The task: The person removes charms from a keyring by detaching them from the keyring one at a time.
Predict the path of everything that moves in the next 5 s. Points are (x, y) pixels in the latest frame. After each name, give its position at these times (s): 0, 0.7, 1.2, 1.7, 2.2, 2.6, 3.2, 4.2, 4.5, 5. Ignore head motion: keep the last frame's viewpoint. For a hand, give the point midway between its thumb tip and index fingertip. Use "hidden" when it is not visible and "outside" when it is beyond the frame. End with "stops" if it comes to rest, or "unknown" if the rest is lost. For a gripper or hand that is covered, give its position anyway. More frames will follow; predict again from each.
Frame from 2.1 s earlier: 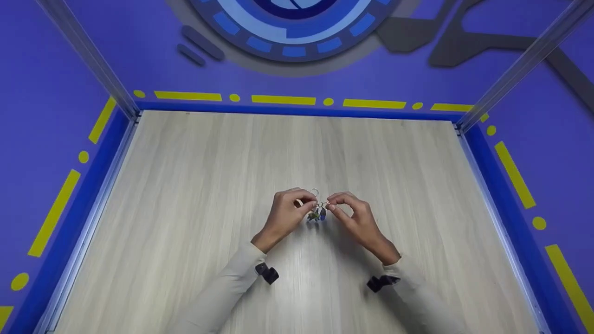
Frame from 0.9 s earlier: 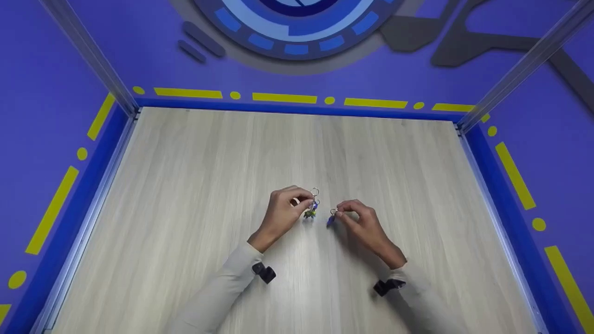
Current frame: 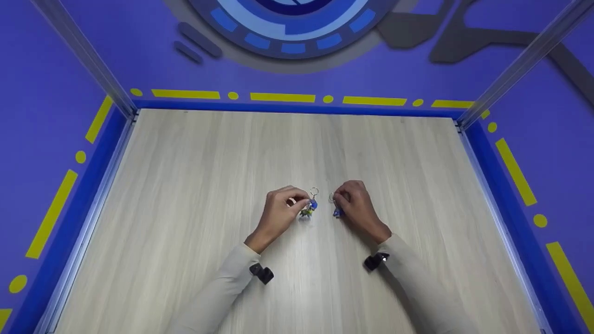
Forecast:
right hand: (338, 199) (337, 195) (334, 201) (326, 208) (318, 212) (317, 212) (321, 211) (326, 208) stops

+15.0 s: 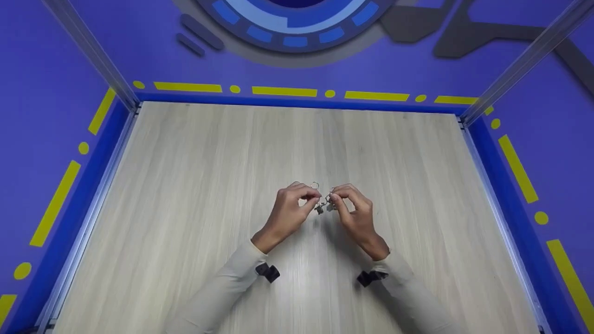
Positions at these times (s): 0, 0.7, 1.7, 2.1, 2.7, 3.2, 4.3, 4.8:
metal keyring with charms: (320, 204) (318, 203) (305, 200) (295, 200) (289, 202) (295, 200) (304, 203) (306, 203)
yellow and light blue charm with ring: (330, 206) (338, 204) (329, 217) (307, 212) (296, 197) (297, 196) hidden hidden
left hand: (323, 201) (319, 202) (308, 200) (299, 199) (293, 197) (298, 198) (307, 197) (309, 197)
right hand: (334, 200) (347, 199) (339, 212) (315, 205) (302, 188) (304, 184) (324, 199) (327, 203)

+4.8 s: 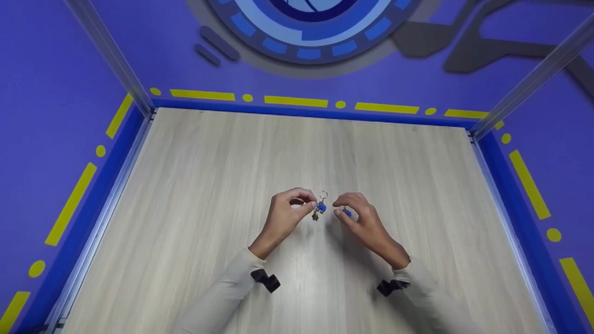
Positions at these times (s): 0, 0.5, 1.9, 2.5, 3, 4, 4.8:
right hand: (337, 212) (325, 216) (332, 213) (331, 210) (332, 210) (333, 216) (333, 218)

